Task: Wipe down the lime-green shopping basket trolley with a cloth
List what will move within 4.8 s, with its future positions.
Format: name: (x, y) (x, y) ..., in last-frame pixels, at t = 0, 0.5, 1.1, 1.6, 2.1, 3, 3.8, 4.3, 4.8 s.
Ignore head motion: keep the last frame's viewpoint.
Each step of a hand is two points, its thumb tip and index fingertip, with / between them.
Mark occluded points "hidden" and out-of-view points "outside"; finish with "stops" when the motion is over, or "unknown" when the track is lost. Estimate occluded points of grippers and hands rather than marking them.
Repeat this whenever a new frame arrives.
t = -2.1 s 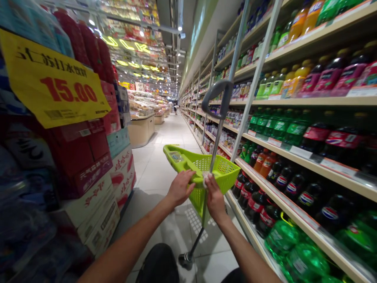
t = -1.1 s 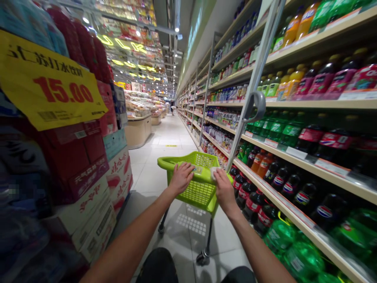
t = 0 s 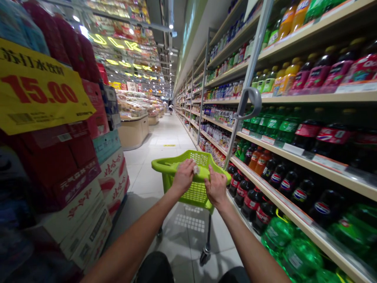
lime-green shopping trolley: (191, 181) (192, 182) (192, 183) (193, 184) (193, 182) (191, 181) (191, 181) (194, 180) (197, 175)
small white cloth: (195, 168) (197, 169) (199, 166) (197, 167) (194, 166) (191, 162) (205, 166) (199, 161) (188, 159)
left hand: (193, 171)/(197, 164) (195, 172)/(198, 166) (198, 172)/(201, 167) (196, 172)/(197, 165) (193, 171)/(196, 163) (193, 170)/(197, 165) (201, 173)/(205, 169) (199, 171)/(205, 166) (190, 166)/(193, 159)
right hand: (205, 177)/(208, 166) (211, 179)/(217, 164) (213, 182)/(218, 166) (214, 181)/(220, 165) (216, 179)/(220, 164) (214, 179)/(219, 165) (213, 180)/(217, 166) unknown

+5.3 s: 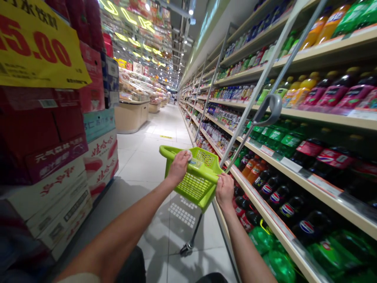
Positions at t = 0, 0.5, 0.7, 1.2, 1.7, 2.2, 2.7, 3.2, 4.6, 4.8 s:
small white cloth: (189, 155) (194, 158) (214, 169) (214, 169) (212, 167) (212, 166) (207, 162) (204, 162) (184, 157) (190, 161)
left hand: (193, 164)/(198, 159) (195, 166)/(200, 161) (209, 178)/(215, 174) (212, 179)/(218, 174) (207, 177)/(212, 172) (206, 174)/(212, 169) (203, 171)/(209, 167) (199, 172)/(205, 167) (185, 162)/(187, 160) (191, 169)/(194, 166)
right hand: (221, 178)/(217, 177) (225, 182)/(219, 179) (225, 182)/(219, 179) (227, 181)/(220, 179) (217, 179)/(214, 176) (219, 179)/(215, 177) (221, 179)/(216, 177) (222, 179)/(217, 177) (224, 178)/(222, 174) (213, 177)/(212, 168)

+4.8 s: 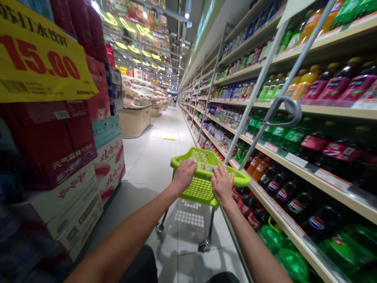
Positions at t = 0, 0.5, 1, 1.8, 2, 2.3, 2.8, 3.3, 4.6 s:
lime-green shopping trolley: (201, 179) (204, 181) (205, 178) (198, 180) (196, 181) (194, 183) (194, 186) (200, 188) (205, 194)
small white cloth: (194, 161) (206, 167) (195, 165) (219, 180) (218, 181) (226, 186) (233, 188) (225, 184) (168, 174)
left hand: (195, 169)/(198, 166) (201, 172)/(206, 168) (199, 173)/(201, 170) (218, 190)/(223, 188) (214, 189)/(218, 185) (222, 193)/(227, 190) (228, 197)/(234, 194) (221, 194)/(227, 189) (167, 184)/(174, 177)
right hand: (217, 175)/(216, 167) (219, 177)/(215, 171) (223, 176)/(218, 172) (230, 181)/(227, 175) (236, 186)/(232, 178) (244, 186)/(237, 178) (248, 194)/(241, 189) (235, 194)/(232, 188) (230, 204)/(225, 195)

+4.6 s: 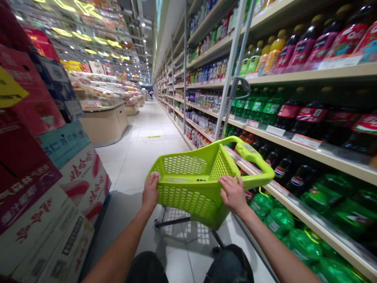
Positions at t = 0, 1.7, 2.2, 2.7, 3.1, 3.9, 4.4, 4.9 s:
lime-green shopping trolley: (197, 186) (202, 191) (205, 189) (207, 188) (207, 187) (202, 184) (206, 188) (209, 187)
small white cloth: (155, 175) (179, 181) (192, 179) (219, 183) (230, 192) (227, 172) (221, 182) (195, 189)
left hand: (157, 185)/(163, 176) (179, 188)/(187, 180) (193, 185)/(199, 179) (216, 186)/(216, 175) (213, 191)/(213, 180) (186, 198)/(192, 186) (183, 203)/(190, 188) (167, 203)/(174, 194)
right hand: (223, 188)/(217, 180) (244, 198)/(232, 189) unknown

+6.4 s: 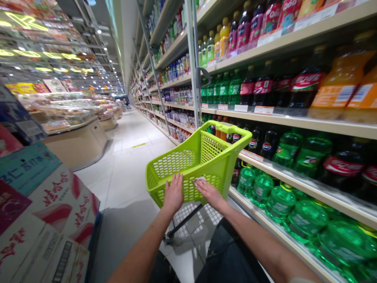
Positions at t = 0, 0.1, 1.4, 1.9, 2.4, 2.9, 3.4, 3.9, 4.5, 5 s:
small white cloth: (200, 182) (203, 184) (228, 155) (227, 153) (211, 156) (208, 162) (205, 163) (214, 154) (204, 162) (196, 167)
left hand: (177, 192)/(182, 175) (178, 192)/(182, 175) (183, 189)/(186, 173) (184, 191)/(187, 173) (186, 193)/(187, 174) (185, 193)/(187, 175) (181, 195)/(181, 176) (176, 197)/(177, 178) (170, 200)/(166, 180) (168, 201)/(164, 182)
right hand: (202, 188)/(193, 185) (203, 188)/(195, 185) (239, 162)/(230, 155) (231, 153)/(225, 148) (210, 155)/(210, 153) (212, 164)/(206, 160) (207, 163)/(202, 159) (217, 155)/(211, 153) (206, 165)/(199, 160) (197, 169)/(191, 164)

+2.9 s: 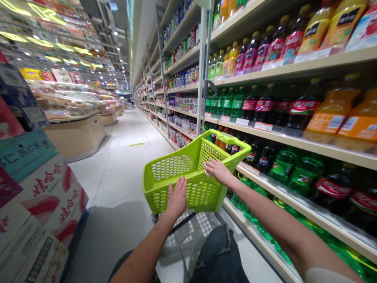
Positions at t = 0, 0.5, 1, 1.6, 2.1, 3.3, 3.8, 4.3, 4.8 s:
small white cloth: (207, 169) (204, 170) (214, 163) (204, 169) (195, 173) (192, 172) (211, 161) (204, 165) (184, 174)
left hand: (181, 198)/(186, 180) (177, 199)/(180, 180) (172, 201)/(175, 182) (166, 203)/(164, 183) (163, 204)/(162, 185) (159, 203)/(161, 185) (154, 202)/(156, 184) (152, 202)/(155, 185) (170, 203)/(169, 187)
right hand: (211, 172)/(205, 167) (206, 171)/(201, 166) (217, 163)/(211, 161) (205, 172)/(199, 166) (196, 175)/(191, 169) (197, 176)/(192, 171) (214, 164)/(209, 160) (207, 170)/(202, 166) (190, 180)/(182, 175)

